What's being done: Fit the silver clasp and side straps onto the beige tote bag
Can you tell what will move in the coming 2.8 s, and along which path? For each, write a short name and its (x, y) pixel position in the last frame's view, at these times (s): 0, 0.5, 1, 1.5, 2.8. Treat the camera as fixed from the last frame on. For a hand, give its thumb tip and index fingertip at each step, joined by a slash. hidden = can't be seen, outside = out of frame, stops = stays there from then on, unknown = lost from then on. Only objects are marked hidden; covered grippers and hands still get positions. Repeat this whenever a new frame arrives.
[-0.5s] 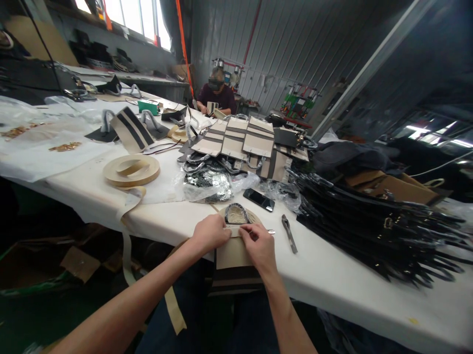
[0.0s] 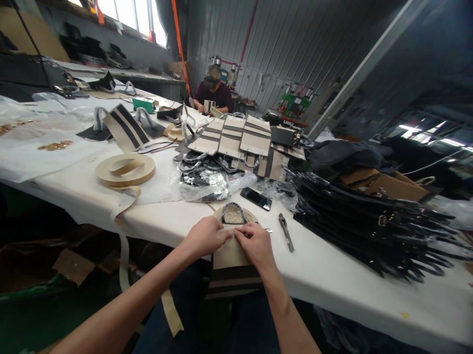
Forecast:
long beige tape strip: (124, 264) (124, 264) (124, 264) (154, 271) (91, 315)
left hand: (229, 233)/(220, 243) (230, 232)/(223, 245) (235, 234)/(228, 249) (228, 212)/(219, 229) (228, 251)/(222, 267)

